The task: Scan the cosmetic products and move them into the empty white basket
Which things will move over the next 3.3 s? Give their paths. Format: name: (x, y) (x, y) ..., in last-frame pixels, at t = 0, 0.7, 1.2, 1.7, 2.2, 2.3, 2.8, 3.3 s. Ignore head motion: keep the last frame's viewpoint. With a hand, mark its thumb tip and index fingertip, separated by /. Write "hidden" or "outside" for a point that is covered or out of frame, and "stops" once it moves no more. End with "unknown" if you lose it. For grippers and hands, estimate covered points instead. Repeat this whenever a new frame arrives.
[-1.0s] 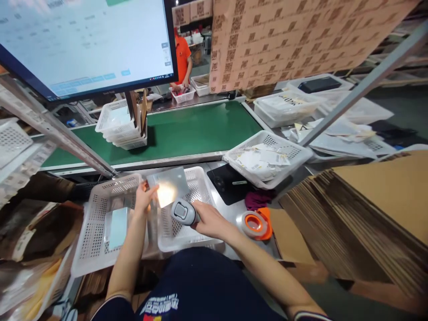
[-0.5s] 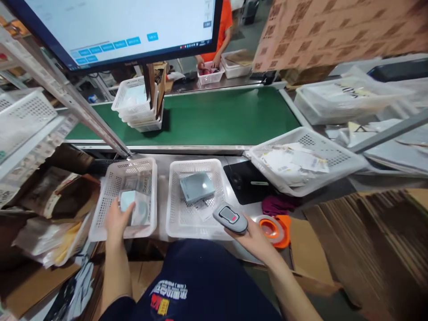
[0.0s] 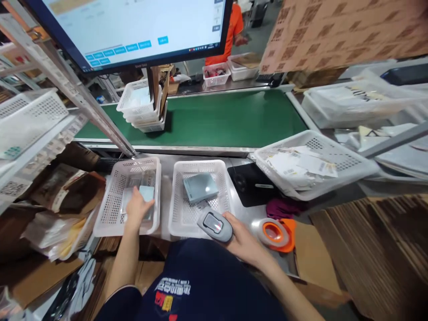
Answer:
gray handheld barcode scanner: (215, 226) (229, 203) (247, 204) (213, 210) (184, 215) (179, 216) (213, 221) (203, 213)
light blue cosmetic box: (140, 200) (196, 207) (203, 207) (195, 197) stops
small clear sachet: hidden (130, 199) (130, 199) (130, 195) (138, 191) (148, 184) (199, 195) hidden
left hand: (152, 200)/(136, 188) (171, 222)/(182, 230) (184, 214)/(194, 215) (131, 195)/(130, 193) (137, 195)/(132, 195) (146, 189)/(138, 189) (145, 178)/(143, 176) (138, 186)/(136, 185)
right hand: (217, 236)/(219, 233) (229, 219)/(226, 206) (242, 215)/(243, 208) unknown

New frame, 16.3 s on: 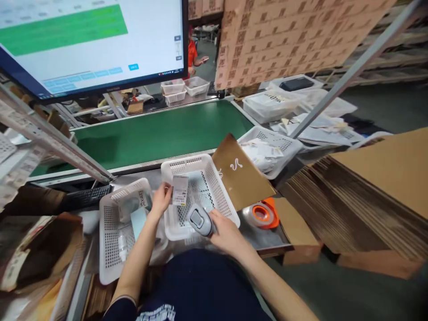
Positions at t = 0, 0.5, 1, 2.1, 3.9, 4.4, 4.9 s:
gray handheld barcode scanner: (200, 220) (221, 234) (197, 210) (208, 201) (190, 196) (197, 202) (204, 208)
light blue cosmetic box: (140, 223) (135, 230) (168, 192) (195, 183) stops
light blue cosmetic box: (132, 205) (132, 205) (132, 205) (130, 204) (202, 206) stops
small clear sachet: hidden hidden hidden hidden (143, 199) (181, 200) (181, 200)
small clear sachet: hidden hidden hidden hidden hidden (128, 211) (137, 209)
white paper order label: (180, 190) (194, 214) (194, 214) (194, 214) hidden hidden hidden
left hand: (170, 188)/(171, 189) (128, 230)/(110, 223) (154, 218)/(165, 220) (129, 202)/(129, 202) (140, 198)/(139, 203) (148, 202)/(146, 197) (139, 205)/(137, 205)
right hand: (210, 234)/(206, 228) (216, 243)/(218, 237) (203, 223)/(203, 214) (205, 214)/(204, 201) (186, 205)/(189, 199) unknown

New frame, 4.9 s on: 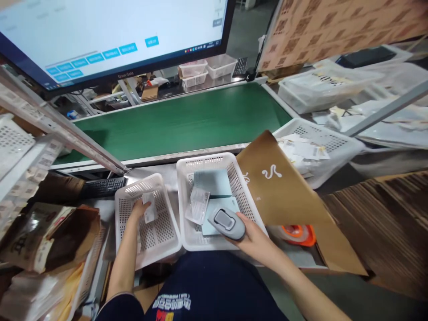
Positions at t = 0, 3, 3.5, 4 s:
gray handheld barcode scanner: (226, 223) hidden hidden (250, 213)
left hand: (152, 203)/(149, 203) (206, 205)/(201, 192) (199, 190)/(195, 181) (190, 189)/(193, 188)

